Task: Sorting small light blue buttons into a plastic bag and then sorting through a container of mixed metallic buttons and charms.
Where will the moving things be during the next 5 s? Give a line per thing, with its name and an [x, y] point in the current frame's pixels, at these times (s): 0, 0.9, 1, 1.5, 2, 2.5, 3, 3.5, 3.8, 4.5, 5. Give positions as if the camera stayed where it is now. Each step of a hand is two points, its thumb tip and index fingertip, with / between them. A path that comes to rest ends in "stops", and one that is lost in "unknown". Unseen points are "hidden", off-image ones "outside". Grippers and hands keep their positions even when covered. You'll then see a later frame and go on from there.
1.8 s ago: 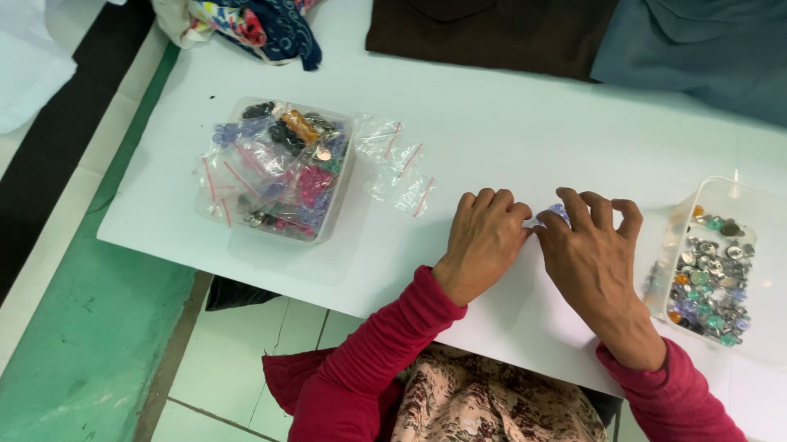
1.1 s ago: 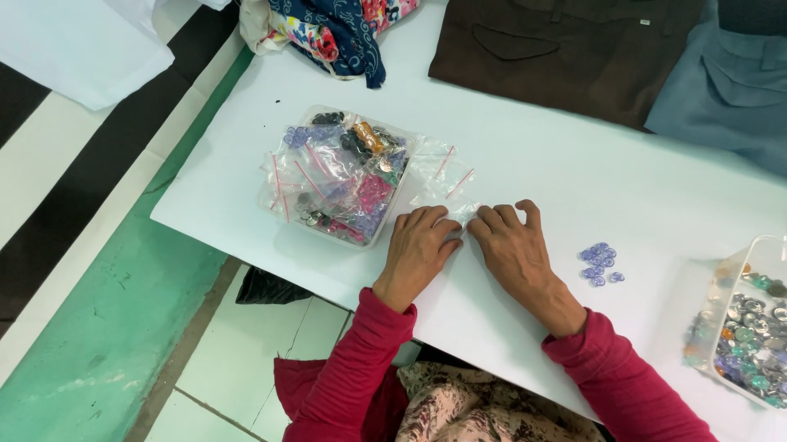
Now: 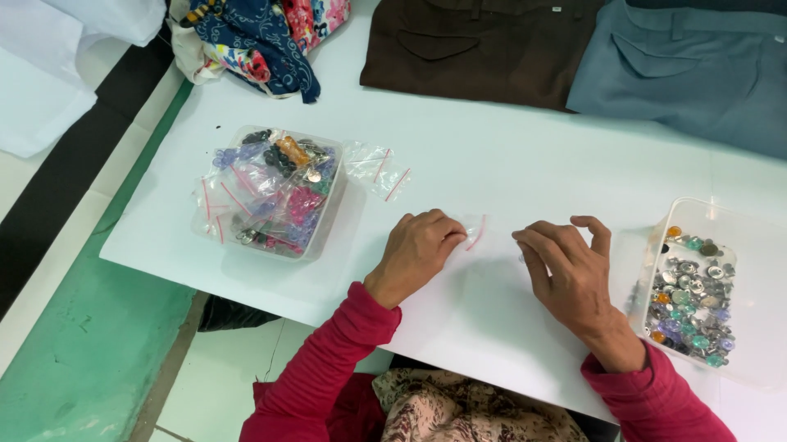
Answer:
small clear zip bag with red strip: [469, 233] [545, 219] [545, 220] [543, 226] [538, 224] [527, 234] [518, 205] [521, 222] [526, 230] [517, 194] [519, 226]
left hand: [462, 237]/[461, 233] [535, 224]/[532, 222] [536, 226]/[533, 224] [536, 228]/[532, 225] [535, 244]/[553, 205] [539, 267]/[556, 220] [530, 228]/[536, 184] [534, 245]/[540, 206] [542, 255]/[548, 215] [536, 217]/[530, 171] [535, 248]/[540, 206]
right hand: [525, 243]/[518, 237] [548, 236]/[555, 227] [545, 238]/[554, 228] [535, 245]/[549, 237] [545, 241]/[543, 241] [538, 248]/[533, 248] [565, 237]/[559, 217] [558, 252]/[552, 232] [559, 239]/[562, 230] [556, 235]/[554, 222] [554, 245]/[550, 237]

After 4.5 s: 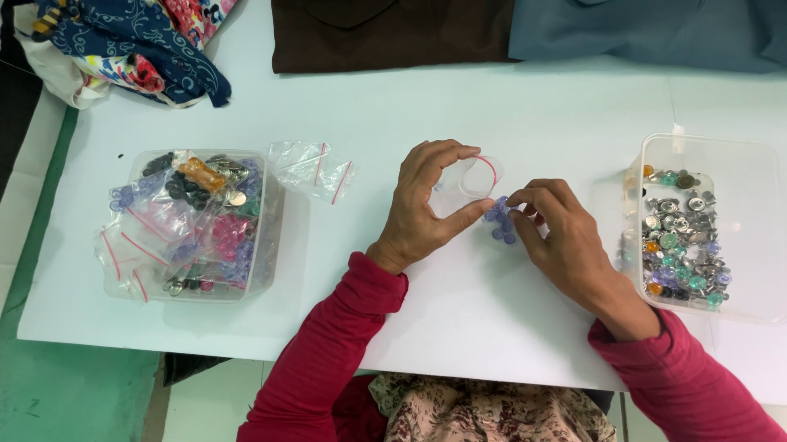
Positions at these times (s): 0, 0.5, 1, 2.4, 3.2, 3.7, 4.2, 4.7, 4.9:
small clear zip bag with red strip: [465, 182] [478, 210] [480, 214] [476, 209] [476, 207] [467, 197] [472, 201] [477, 209] [470, 194]
left hand: [490, 204]/[474, 153] [499, 233]/[495, 186] [503, 237]/[502, 188] [499, 230]/[494, 179] [498, 224]/[490, 179] [493, 218]/[480, 166] [496, 219]/[486, 166] [501, 228]/[496, 179] [497, 215]/[484, 164]
right hand: [519, 214]/[513, 200] [519, 222]/[513, 214] [511, 219]/[508, 212] [514, 215]/[509, 213] [518, 202]/[512, 191] [528, 196]/[512, 183] [509, 208]/[505, 199] [510, 205]/[507, 189] [518, 198]/[515, 184]

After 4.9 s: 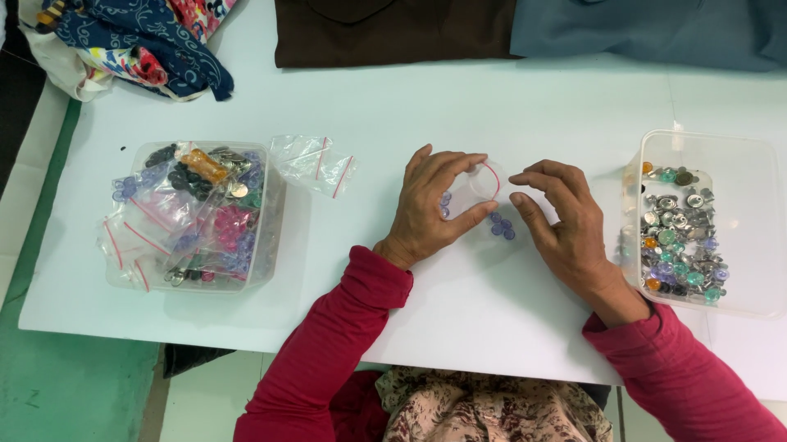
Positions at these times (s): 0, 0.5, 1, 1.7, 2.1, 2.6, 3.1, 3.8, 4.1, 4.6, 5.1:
small clear zip bag with red strip: [471, 188] [464, 181] [470, 193] [454, 174] [470, 189] [479, 202] [471, 185] [484, 210] [478, 199] [464, 180] [482, 208]
left hand: [497, 208]/[484, 157] [491, 201]/[472, 149] [491, 208]/[482, 164] [482, 192]/[457, 142] [496, 204]/[479, 155] [502, 221]/[496, 171] [493, 204]/[479, 155] [504, 229]/[503, 183] [498, 217]/[494, 169] [487, 199]/[470, 149] [501, 226]/[497, 178]
right hand: [518, 192]/[516, 178] [487, 220]/[496, 206] [516, 196]/[512, 182] [489, 222]/[505, 206] [503, 214]/[509, 201] [515, 199]/[510, 183] [525, 221]/[503, 198] [519, 206]/[511, 199] [528, 197]/[519, 188] [512, 227]/[505, 213] [526, 203]/[521, 200]

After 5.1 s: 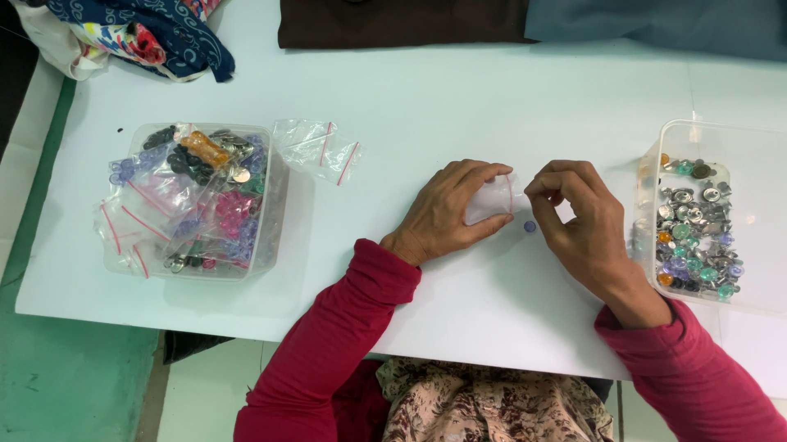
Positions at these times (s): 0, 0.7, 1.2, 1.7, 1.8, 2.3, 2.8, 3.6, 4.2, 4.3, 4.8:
small clear zip bag with red strip: [491, 199] [453, 152] [488, 188] [499, 202] [496, 196] [495, 199] [519, 185] [522, 166] [534, 182] [531, 177] [521, 177]
small light blue button: [530, 226] [507, 216] hidden hidden hidden hidden hidden hidden hidden hidden hidden
left hand: [510, 218]/[508, 168] [476, 170]/[450, 119] [506, 209]/[501, 156] [518, 228]/[521, 172] [511, 216]/[516, 168] [494, 186]/[528, 174] [515, 197]/[531, 178] [518, 210]/[514, 172] [516, 211]/[514, 181] [516, 206]/[512, 184] [503, 200]/[503, 167]
right hand: [536, 194]/[532, 192] [515, 223]/[509, 208] [536, 196]/[531, 188] [546, 193]/[549, 178] [548, 186]/[550, 165] [511, 197]/[514, 168] [520, 194]/[516, 196] [528, 188]/[527, 182] [520, 196]/[520, 189] [522, 196]/[520, 194] [504, 205]/[509, 195]

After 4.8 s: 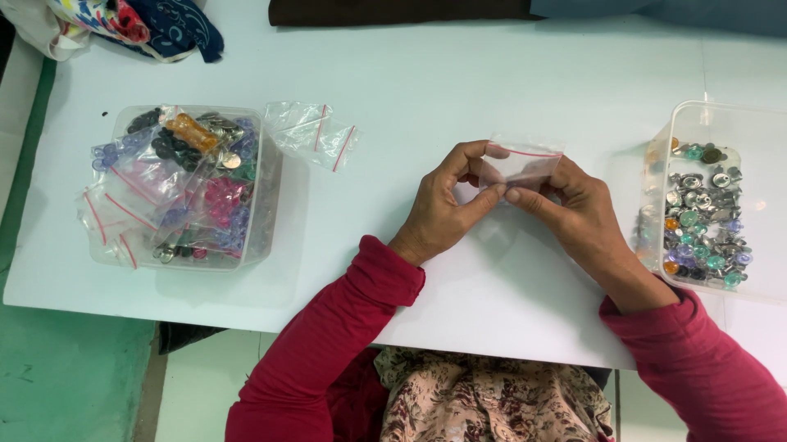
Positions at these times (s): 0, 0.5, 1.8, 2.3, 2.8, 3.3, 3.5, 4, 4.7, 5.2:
left hand: [503, 190]/[503, 155] [509, 187]/[501, 176] [501, 200]/[511, 166] [495, 199]/[505, 160] [504, 187]/[505, 153] [510, 195]/[499, 194] [517, 196]/[506, 188] [510, 192]/[506, 189] [509, 190]/[506, 184] [506, 190]/[501, 184]
right hand: [504, 195]/[509, 184] [524, 178]/[523, 177] [519, 192]/[524, 176] [506, 202]/[513, 180] [512, 197]/[515, 193] [533, 173]/[531, 183] [532, 171]/[524, 176] [521, 182]/[517, 175] [523, 186]/[528, 173] [503, 202]/[508, 185]

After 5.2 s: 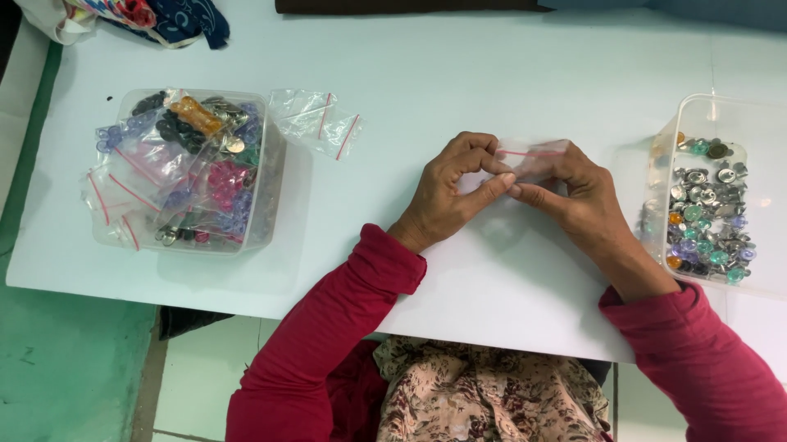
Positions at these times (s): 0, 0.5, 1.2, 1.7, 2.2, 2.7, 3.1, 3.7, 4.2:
small clear zip bag with red strip: [529, 163] [532, 170] [518, 160] [525, 162] [532, 173] [530, 169] [522, 176] [534, 182] [531, 181]
right hand: [509, 193]/[514, 176] [490, 195]/[494, 183] [516, 172]/[513, 174] [533, 164]/[534, 154] [522, 175]/[527, 163] [531, 182]/[535, 162] [510, 191]/[517, 178] [488, 207]/[497, 191] [482, 207]/[495, 184]

